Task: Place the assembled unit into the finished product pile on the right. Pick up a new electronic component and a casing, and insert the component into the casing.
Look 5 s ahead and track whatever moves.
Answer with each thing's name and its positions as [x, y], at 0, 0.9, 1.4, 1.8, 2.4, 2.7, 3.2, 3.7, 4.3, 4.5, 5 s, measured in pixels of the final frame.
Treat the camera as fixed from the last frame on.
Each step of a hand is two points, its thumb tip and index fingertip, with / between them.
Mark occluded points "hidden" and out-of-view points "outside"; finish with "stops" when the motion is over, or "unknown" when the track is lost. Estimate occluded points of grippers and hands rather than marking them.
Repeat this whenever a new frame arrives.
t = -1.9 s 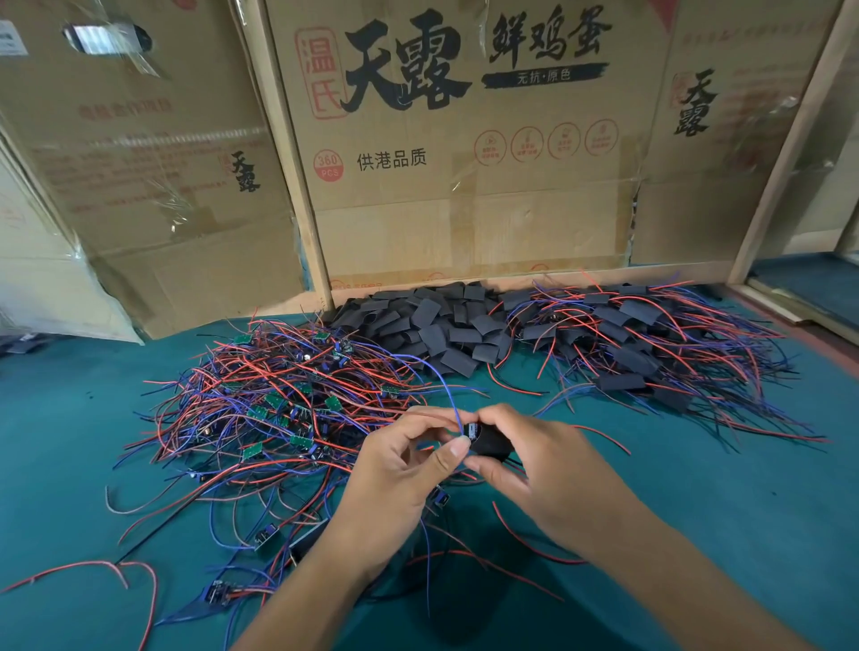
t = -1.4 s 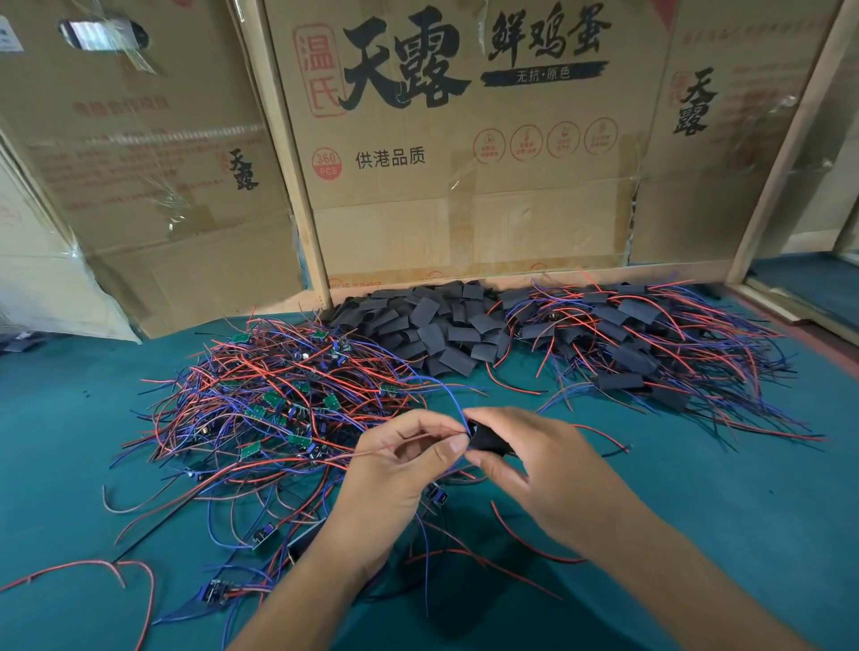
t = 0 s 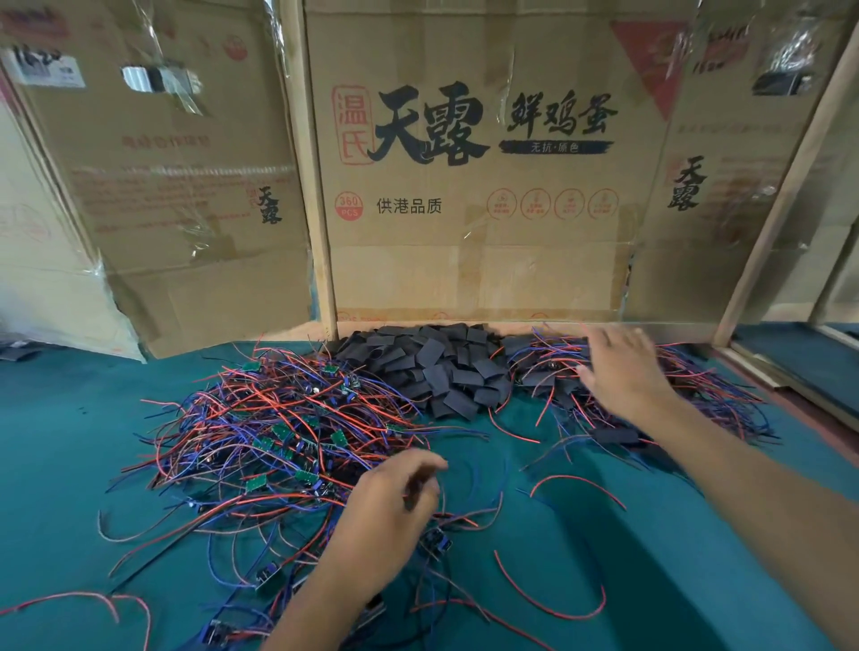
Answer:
small circuit board with wires: hidden [342, 437] [369, 426] [379, 461] [374, 458] [351, 432] [345, 438] stops
black sleeve casing: [460, 404] [460, 404] [460, 404] [459, 400] [458, 397] [484, 391] [539, 452] [520, 456] [521, 444] stops
left hand: [433, 477]/[450, 467] [447, 536]/[432, 537] [375, 431]/[393, 470] [394, 453]/[409, 470] [383, 464]/[392, 434] [340, 432]/[363, 418] [342, 433]/[361, 418] [350, 438]/[366, 422] [356, 442]/[373, 428] stops
right hand: [579, 366]/[590, 333] [349, 432]/[363, 442] [379, 424]/[389, 429] [420, 410]/[423, 403] [447, 403]/[467, 390] [475, 402]/[476, 387] [530, 463]/[535, 440] [513, 464]/[521, 440] [527, 460]/[513, 417] [520, 471]/[501, 430] [525, 464]/[507, 425]

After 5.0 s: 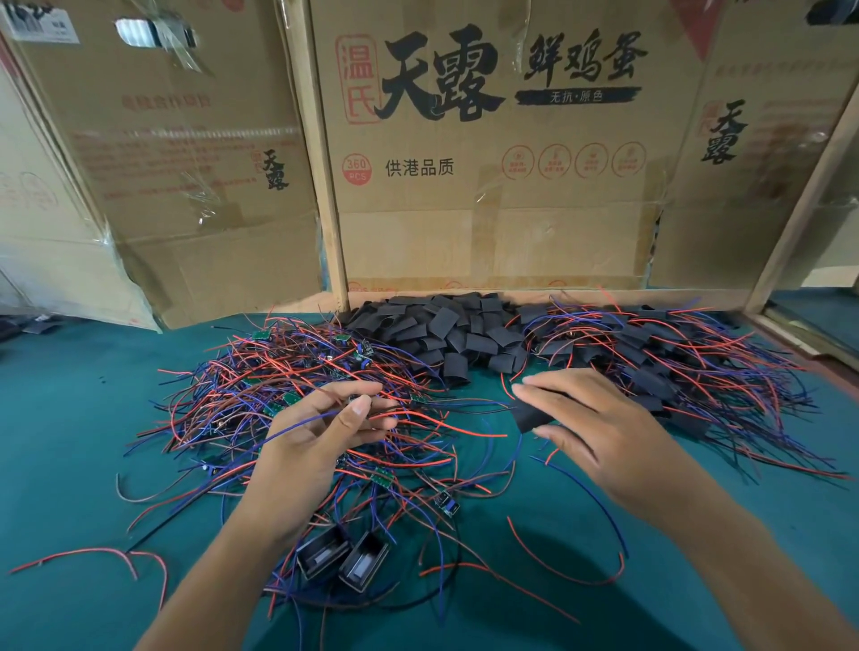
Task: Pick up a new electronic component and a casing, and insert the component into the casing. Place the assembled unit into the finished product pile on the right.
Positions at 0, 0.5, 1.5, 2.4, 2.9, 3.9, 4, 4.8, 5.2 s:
small circuit board with wires: [358, 401] [357, 403] [358, 400] [439, 440] [442, 443] [452, 448] [458, 447] [497, 437] hidden
black sleeve casing: [533, 412] [544, 403] [524, 425] [473, 451] [470, 456] [470, 451] [477, 450] [515, 440] [630, 301]
left hand: [359, 402]/[378, 391] [359, 400]/[376, 391] [359, 399]/[378, 390] [450, 453]/[440, 437] [451, 453]/[443, 437] [457, 454]/[453, 440] [456, 457]/[455, 442] [450, 455]/[449, 450] [434, 449]/[439, 459]
right hand: [540, 428]/[522, 388] [546, 419]/[531, 373] [520, 443]/[511, 403] [471, 482]/[477, 435] [464, 481]/[470, 441] [479, 468]/[469, 444] [481, 469]/[476, 446] [493, 444]/[497, 438] [628, 306]/[632, 276]

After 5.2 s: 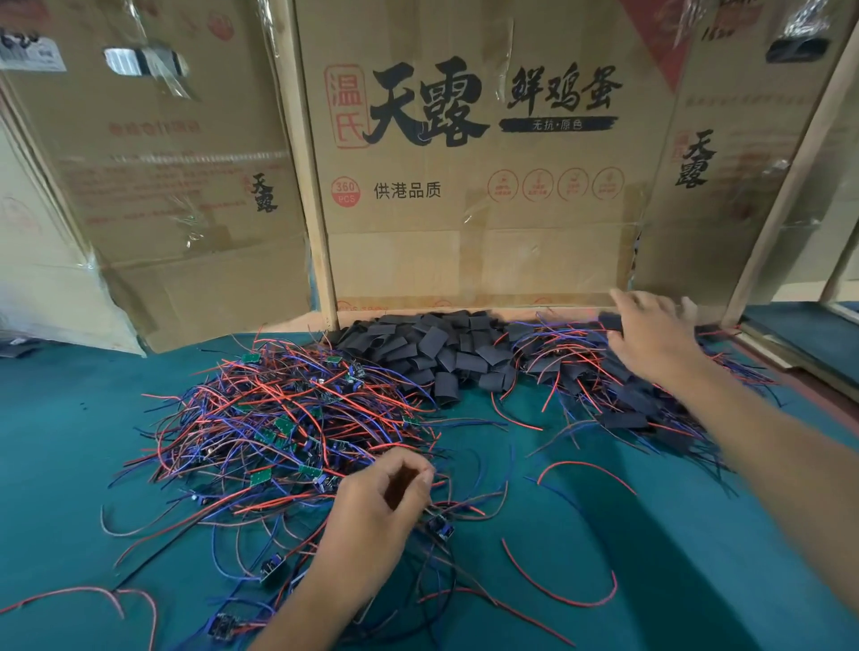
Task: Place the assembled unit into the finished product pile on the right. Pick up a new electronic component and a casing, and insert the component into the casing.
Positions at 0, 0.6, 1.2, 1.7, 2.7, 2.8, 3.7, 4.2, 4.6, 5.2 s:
black sleeve casing: [613, 321] [618, 347] stops
black sleeve casing: hidden [470, 363] [474, 478] [516, 440] [629, 374] [643, 369] [639, 376] [606, 391] [604, 392] [581, 402]
small circuit board with wires: [440, 528] [440, 528] [440, 528] [458, 514] [437, 372] [458, 361] [530, 502] stops
small circuit board with wires: hidden hidden hidden hidden hidden hidden hidden [379, 494] [401, 426] [409, 383]
left hand: [427, 474]/[433, 485] [371, 448]/[372, 460] [470, 524]/[465, 481] [466, 521]/[458, 500] [447, 375]/[435, 383] [462, 365]/[452, 370] [339, 469]/[342, 464] [386, 506]/[387, 479] [408, 437]/[409, 429] [399, 383]/[415, 378]
right hand: [611, 326]/[614, 296] [485, 361]/[494, 365] [478, 468]/[453, 475] [527, 429]/[497, 436] [632, 371]/[613, 369] [648, 368]/[627, 365] [642, 375]/[626, 375] [609, 388]/[596, 390] [609, 389]/[593, 392] [588, 401]/[569, 401]

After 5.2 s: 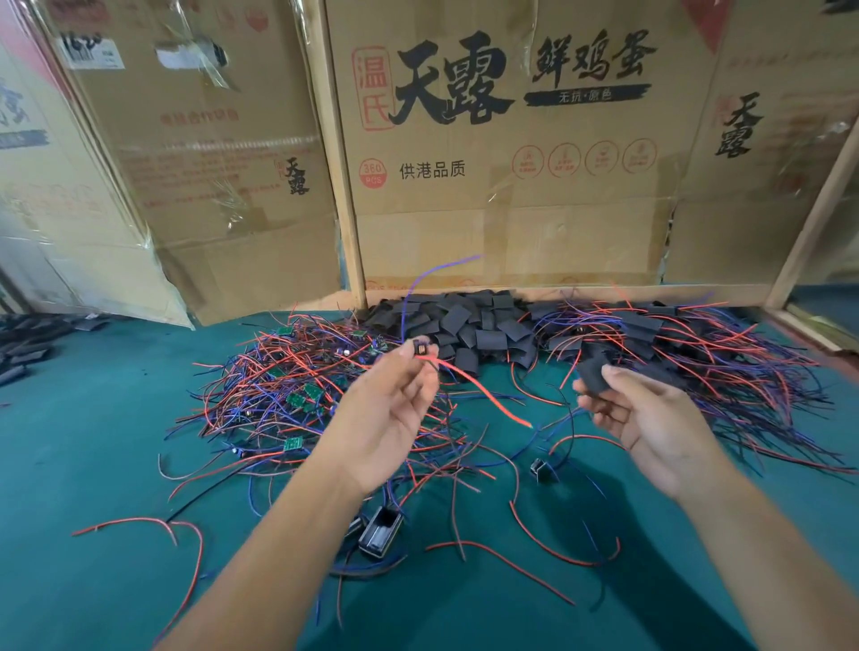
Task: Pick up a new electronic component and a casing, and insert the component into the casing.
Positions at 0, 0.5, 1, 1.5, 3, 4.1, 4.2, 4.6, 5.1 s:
black sleeve casing: [595, 375] [492, 426] [488, 449] [494, 447] [499, 426] [508, 415] [508, 415] [504, 422] [505, 434]
small circuit board with wires: [421, 349] [450, 384] [402, 359] [350, 346] [448, 382] [487, 413] [489, 413] [485, 418] [487, 430]
left hand: [412, 348]/[428, 345] [441, 386]/[457, 367] [397, 365]/[407, 347] [345, 352]/[347, 339] [447, 391]/[444, 376] [484, 422]/[476, 419] [488, 422]/[479, 424] [480, 416]/[472, 429] [480, 428]/[472, 446]
right hand: [602, 374]/[583, 373] [505, 420]/[485, 421] [490, 457]/[477, 438] [491, 466]/[487, 436] [493, 447]/[495, 420] [507, 435]/[502, 397] [509, 434]/[500, 398] [507, 441]/[500, 413] [509, 453]/[507, 432]

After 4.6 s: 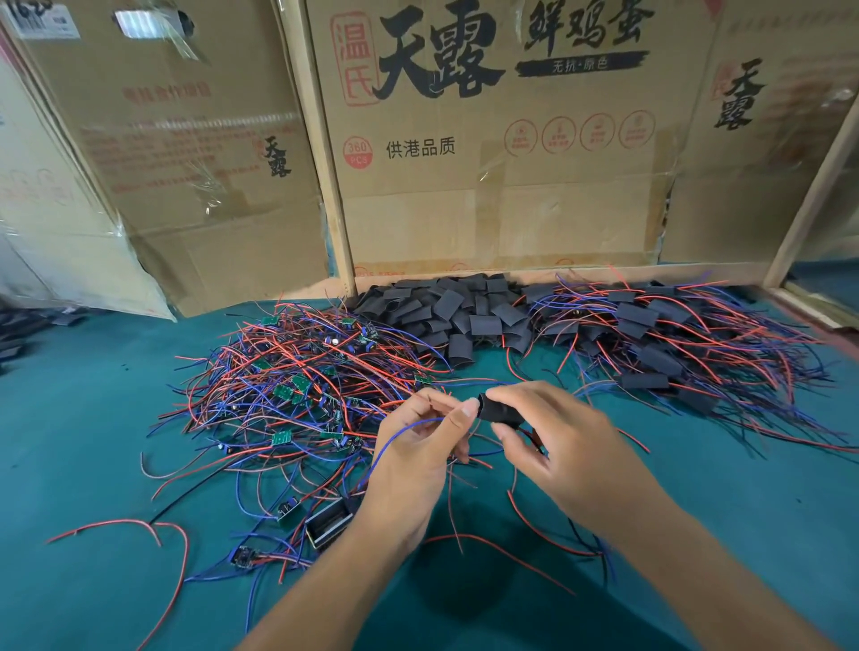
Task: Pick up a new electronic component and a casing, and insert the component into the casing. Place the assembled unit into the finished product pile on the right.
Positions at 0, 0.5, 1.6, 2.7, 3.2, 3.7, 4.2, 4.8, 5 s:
black sleeve casing: [501, 409] [501, 421] [634, 295] stops
black sleeve casing: hidden hidden [510, 312] [473, 423] [491, 416] [498, 409] [506, 401] [491, 395] [463, 418]
small circuit board with wires: hidden hidden hidden hidden hidden [303, 372] [324, 307] [360, 349] [388, 357]
left hand: [475, 405]/[466, 419] [476, 416]/[468, 436] [478, 422]/[480, 429] [476, 420]/[472, 423] [344, 436]/[346, 415] [313, 387]/[306, 367] [333, 295]/[335, 309] [344, 341]/[367, 333] [375, 347]/[395, 342]
right hand: [504, 430]/[496, 401] [506, 442]/[504, 420] [516, 321]/[517, 306] [475, 451]/[471, 410] [481, 439]/[488, 403] [488, 426]/[497, 389] [495, 421]/[502, 385] [481, 418]/[480, 403] [473, 446]/[449, 428]

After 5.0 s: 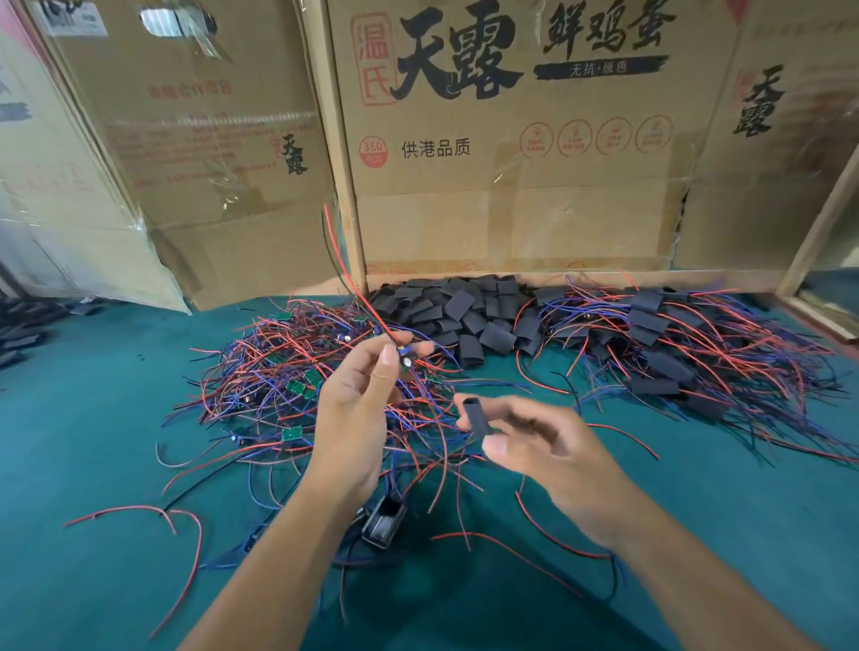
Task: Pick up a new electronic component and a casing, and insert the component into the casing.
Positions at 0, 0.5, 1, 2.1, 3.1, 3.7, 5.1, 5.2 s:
black sleeve casing: [476, 417] [471, 454] [470, 454] [511, 422] [494, 434] [532, 406] [504, 445] [503, 445]
small circuit board with wires: [403, 356] [389, 357] [396, 376] hidden hidden [422, 394] [477, 437] [478, 436]
left hand: [390, 345]/[410, 341] [375, 346]/[399, 345] [430, 382]/[445, 376] [415, 376]/[427, 382] [467, 408]/[489, 426] [424, 381]/[457, 407] [478, 411]/[489, 441] [478, 412]/[478, 434]
right hand: [486, 445]/[462, 427] [472, 453]/[445, 451] [472, 456]/[447, 451] [503, 446]/[499, 423] [475, 452]/[478, 447] [519, 406]/[511, 426] [484, 453]/[519, 448] [482, 453]/[518, 448]

